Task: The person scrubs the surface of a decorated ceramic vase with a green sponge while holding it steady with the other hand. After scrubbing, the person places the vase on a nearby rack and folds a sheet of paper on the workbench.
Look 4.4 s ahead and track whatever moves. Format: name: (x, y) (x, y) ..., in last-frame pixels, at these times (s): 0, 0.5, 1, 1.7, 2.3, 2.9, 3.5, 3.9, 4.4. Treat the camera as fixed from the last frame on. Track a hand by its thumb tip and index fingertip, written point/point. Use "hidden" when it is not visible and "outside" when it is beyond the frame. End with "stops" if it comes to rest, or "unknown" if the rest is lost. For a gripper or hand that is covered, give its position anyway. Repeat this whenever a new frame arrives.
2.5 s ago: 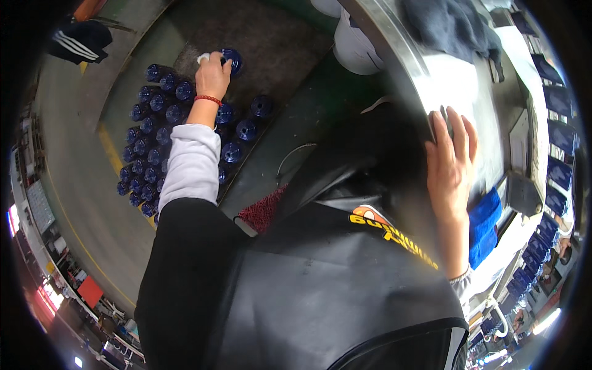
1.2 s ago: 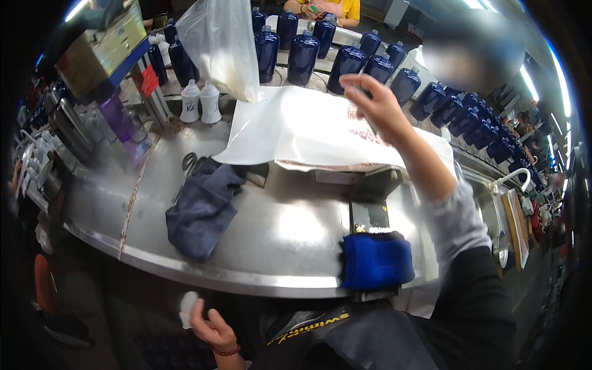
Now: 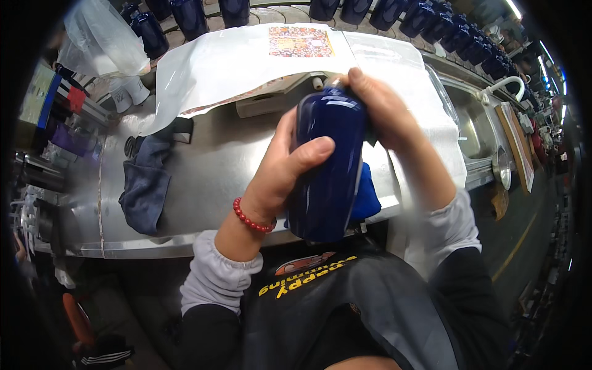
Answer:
dark blue ceramic bottle: (328, 162) (316, 162) (320, 154) (312, 159) (343, 143) stops
small green scraper: (371, 137) hidden hidden hidden hidden (444, 217) (436, 215) (430, 212) (428, 213)
left hand: (327, 133)/(317, 96) (309, 126)/(312, 124) (317, 120)/(302, 104) (288, 123)/(286, 109) (405, 209)/(408, 194) (402, 205)/(406, 189) (405, 198)/(403, 191) (403, 198)/(401, 196) (403, 204)/(401, 193)
right hand: (349, 63)/(326, 84) (345, 128)/(332, 122) (399, 82)/(388, 71) (397, 61)/(389, 49) (441, 218)/(445, 211) (431, 225)/(437, 216) (426, 223)/(428, 211) (421, 220)/(420, 206) (420, 221)/(418, 208)

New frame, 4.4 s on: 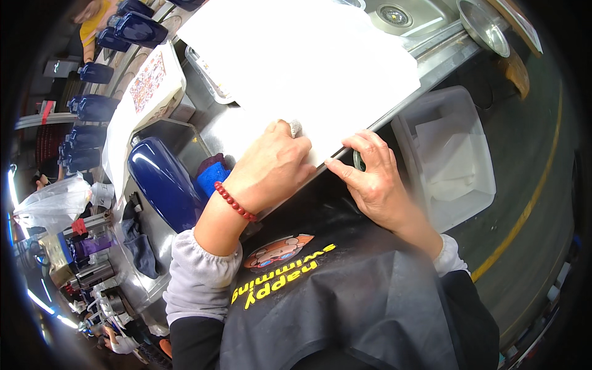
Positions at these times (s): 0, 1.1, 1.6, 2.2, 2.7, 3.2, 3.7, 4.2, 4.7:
translucent white cover sheet: (310, 67) (310, 67) (310, 67) (313, 66) (315, 64) (313, 59) (286, 25) (265, 12) (249, 4)
small white cloth wad: (295, 129) (288, 138) (249, 172) hidden hidden hidden hidden hidden hidden
small green scraper: (358, 160) (384, 155) (347, 151) (326, 136) (314, 128) hidden hidden hidden hidden
left hand: (309, 168)/(297, 159) (291, 168)/(287, 157) (295, 172)/(295, 171) (299, 166)/(301, 169) (303, 165)/(304, 167) (305, 168)/(303, 167) (272, 41)/(265, 38) (275, 38)/(271, 34) (241, 19)/(240, 20)
right hand: (350, 175)/(334, 163) (370, 168)/(360, 153) (335, 173)/(329, 162) (323, 167)/(318, 157) (319, 166)/(320, 153) (329, 128)/(328, 123) (346, 38)/(344, 18) (384, 104)/(394, 105) (384, 105)/(385, 95)

